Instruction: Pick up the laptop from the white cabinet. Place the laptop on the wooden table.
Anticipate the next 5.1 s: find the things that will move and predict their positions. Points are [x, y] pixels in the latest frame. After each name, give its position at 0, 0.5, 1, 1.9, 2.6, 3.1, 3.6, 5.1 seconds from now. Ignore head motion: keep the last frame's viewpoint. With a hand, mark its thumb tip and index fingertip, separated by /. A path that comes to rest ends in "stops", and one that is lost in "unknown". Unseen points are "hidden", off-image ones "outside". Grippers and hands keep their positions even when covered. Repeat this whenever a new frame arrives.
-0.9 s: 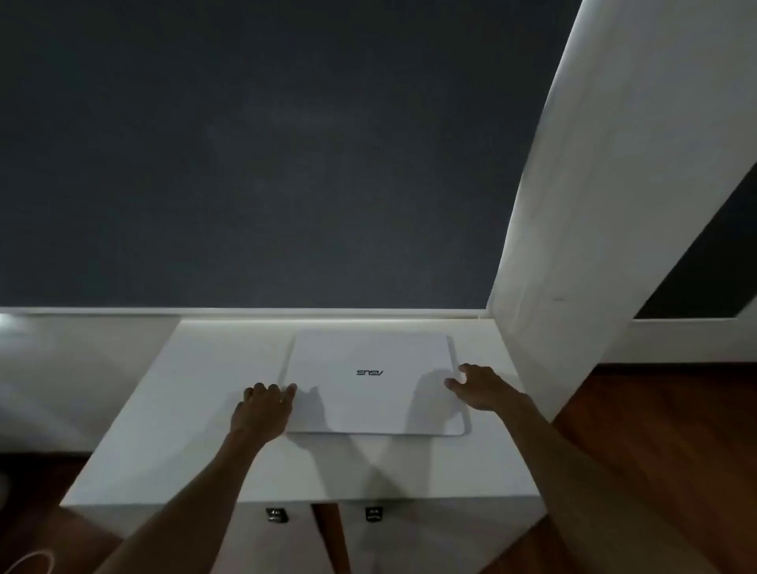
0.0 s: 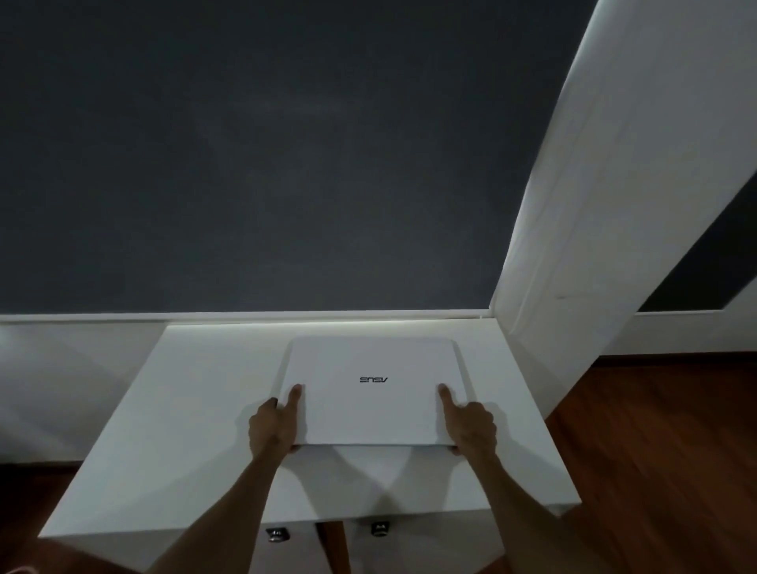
white ASUS laptop: [373, 388] [406, 329] [639, 408] hidden hidden outside outside outside
left hand: [301, 385]/[278, 404] [312, 324]/[296, 338] [515, 351]/[485, 351] outside outside outside outside outside
right hand: [440, 380]/[456, 420] [498, 350]/[494, 375] outside unknown

